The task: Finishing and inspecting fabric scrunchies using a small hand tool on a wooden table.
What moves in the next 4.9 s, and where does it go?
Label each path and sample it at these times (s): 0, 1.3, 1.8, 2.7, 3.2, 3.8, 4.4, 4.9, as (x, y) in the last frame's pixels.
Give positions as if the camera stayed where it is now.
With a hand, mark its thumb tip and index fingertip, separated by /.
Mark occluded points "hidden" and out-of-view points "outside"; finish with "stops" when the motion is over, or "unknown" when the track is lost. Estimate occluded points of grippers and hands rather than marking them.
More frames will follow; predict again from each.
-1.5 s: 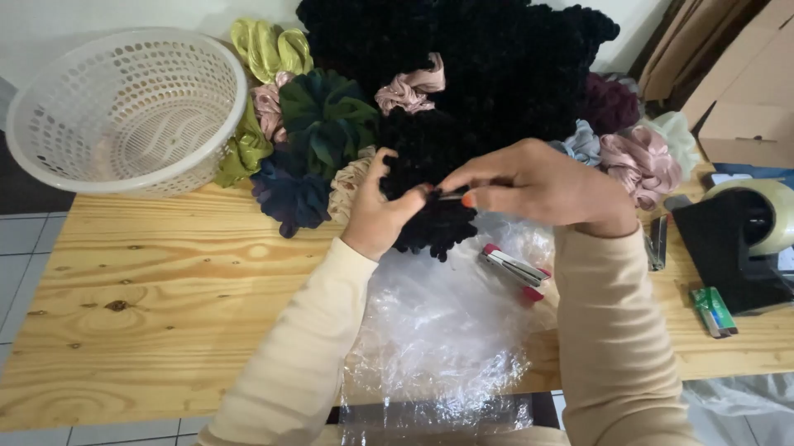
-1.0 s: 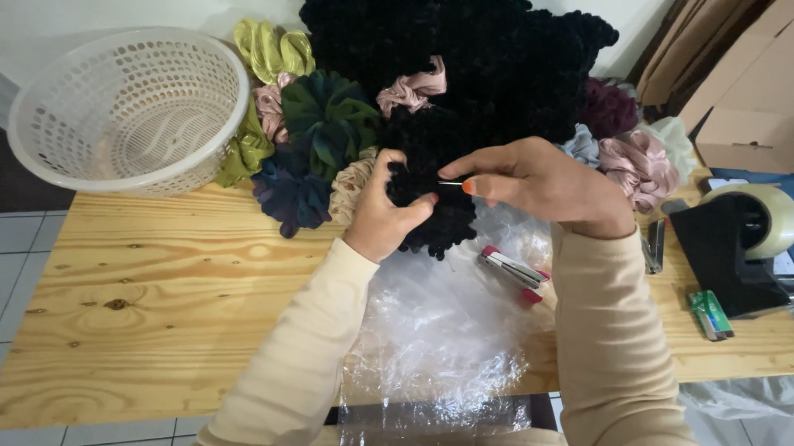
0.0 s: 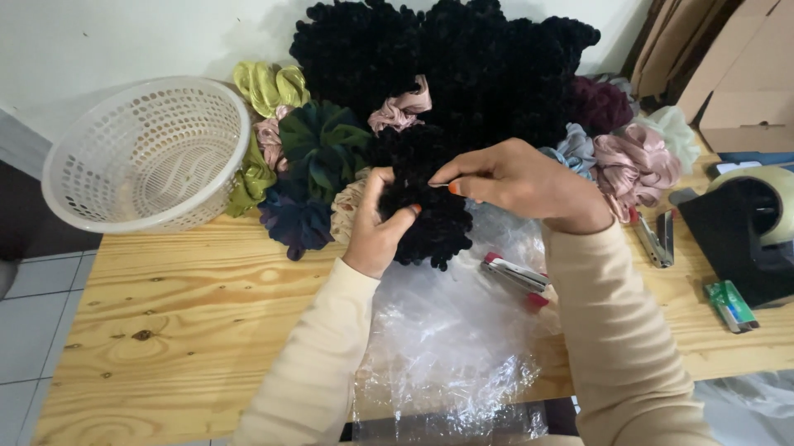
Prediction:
small metal thread snips: (443, 185) (444, 179) (453, 182) (437, 183) (430, 198) (426, 201) (432, 196) (444, 185)
left hand: (417, 204)/(405, 180) (433, 210)/(418, 209) (419, 210)/(405, 201) (421, 208)/(415, 202) (407, 202)/(398, 194) (417, 205)/(400, 196) (405, 211)/(395, 196) (420, 209)/(399, 201)
right hand: (460, 186)/(428, 182) (452, 177)/(432, 171) (461, 180)/(439, 176) (446, 186)/(427, 174) (440, 203)/(420, 189) (439, 204)/(418, 199) (438, 191)/(423, 190) (459, 186)/(432, 167)

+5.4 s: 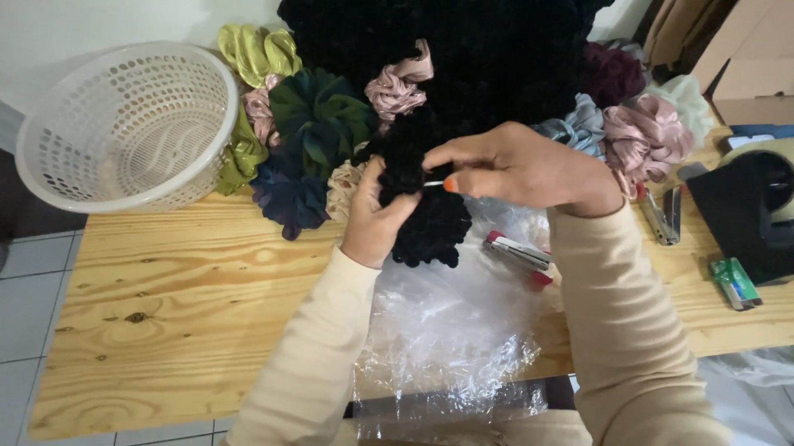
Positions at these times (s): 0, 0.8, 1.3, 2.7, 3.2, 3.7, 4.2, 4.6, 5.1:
small metal thread snips: (437, 182) (437, 176) (445, 166) (444, 165) (438, 169) (438, 176) (443, 181) (441, 170) (444, 174)
left hand: (415, 189)/(406, 164) (419, 190)/(411, 159) (414, 188)/(403, 160) (427, 191)/(416, 161) (424, 188)/(416, 166) (421, 191)/(382, 151) (373, 163)/(398, 130) (418, 185)/(392, 135) (419, 194)/(384, 132)
right hand: (452, 177)/(416, 164) (452, 172)/(415, 163) (458, 165)/(429, 162) (458, 160)/(431, 163) (450, 167)/(421, 165) (458, 174)/(421, 170) (454, 179)/(416, 169) (456, 167)/(424, 166) (462, 173)/(430, 174)

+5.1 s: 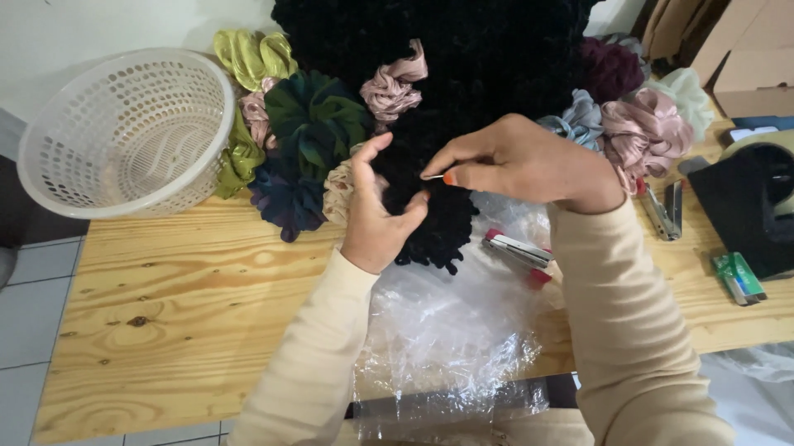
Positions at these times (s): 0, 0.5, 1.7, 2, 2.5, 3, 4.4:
black ruffled scrunchie: (429, 201) (432, 209) (436, 199) (434, 197) (433, 201) (433, 195) (429, 177)
small metal thread snips: (437, 176) (427, 183) (447, 170) (447, 161) (433, 177) (449, 159) (443, 177)
left hand: (414, 196)/(378, 134) (422, 198)/(383, 134) (417, 192)/(407, 179) (417, 186)/(399, 177) (420, 204)/(398, 173) (417, 192)/(400, 166) (398, 152)/(385, 133)
right hand: (455, 174)/(423, 175) (441, 181)/(413, 186) (459, 165)/(431, 167) (462, 159)/(431, 160) (452, 170)/(423, 179) (459, 157)/(435, 156) (459, 175)/(419, 167)

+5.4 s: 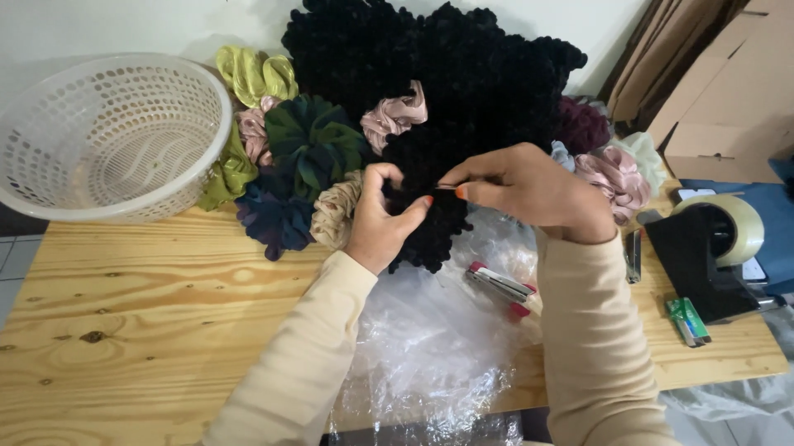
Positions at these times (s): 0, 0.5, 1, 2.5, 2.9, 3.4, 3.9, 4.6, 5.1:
left hand: (426, 196)/(399, 177) (430, 210)/(430, 201) (424, 198)/(413, 192) (431, 208)/(420, 201) (421, 195)/(409, 202) (419, 196)/(403, 197) (415, 190)/(392, 169) (421, 192)/(385, 163) (428, 192)/(408, 179)

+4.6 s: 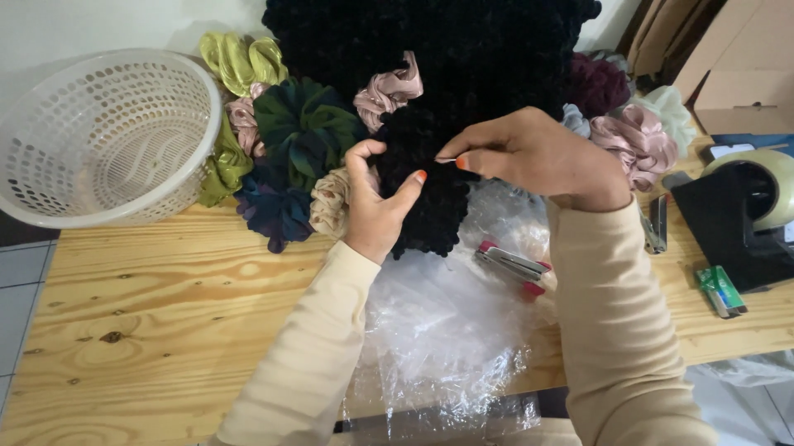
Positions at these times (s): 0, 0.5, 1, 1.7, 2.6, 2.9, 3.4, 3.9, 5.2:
black ruffled scrunchie: (429, 188) (430, 188) (427, 192) (425, 192) (427, 205) (425, 191) stops
small metal thread snips: (449, 160) (436, 153) (435, 170) (437, 164) (432, 190) (447, 171) (441, 169) (449, 173) (453, 169)
left hand: (418, 172)/(378, 144) (425, 172)/(403, 160) (422, 183)/(398, 189) (419, 194)/(394, 189) (409, 177)/(387, 165) (422, 192)/(394, 174) (421, 201)/(421, 198) (420, 199)/(417, 200) (419, 190)/(394, 173)
right hand: (461, 160)/(436, 156) (447, 156)/(424, 152) (450, 172)/(421, 171) (457, 163)/(429, 162) (446, 187)/(413, 176) (465, 173)/(439, 166) (455, 171)/(432, 166) (459, 171)/(441, 168) (460, 169)/(437, 162)

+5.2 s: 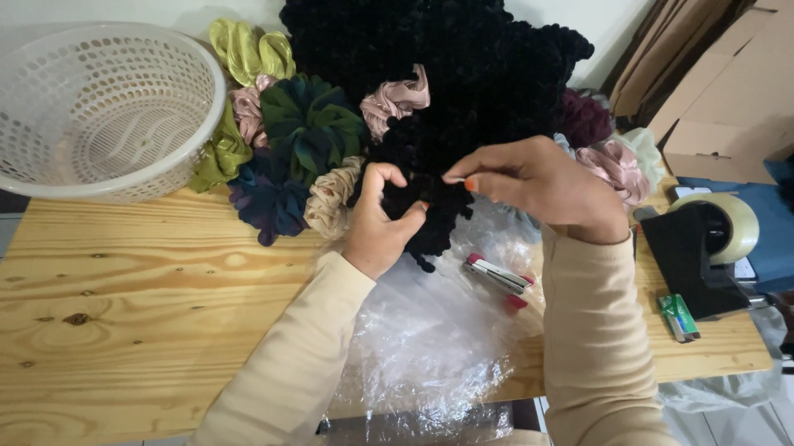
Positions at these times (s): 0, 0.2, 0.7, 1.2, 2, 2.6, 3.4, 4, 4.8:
small metal thread snips: (459, 180) (452, 180) (448, 180) (456, 196) (456, 187) stops
left hand: (420, 197)/(398, 178) (421, 201)/(404, 160) (421, 207)/(427, 203) (415, 188)/(402, 208) (429, 201)/(399, 150) (423, 208)/(420, 203) (423, 197)/(400, 190) (421, 202)/(396, 190) (423, 198)/(395, 185)
right hand: (466, 180)/(445, 171) (467, 182)/(443, 176) (459, 182)/(437, 175) (468, 193)/(437, 187) (466, 180)/(443, 183) (469, 174)/(442, 179) (468, 186)/(443, 190) (475, 183)/(445, 178) (467, 182)/(441, 185)

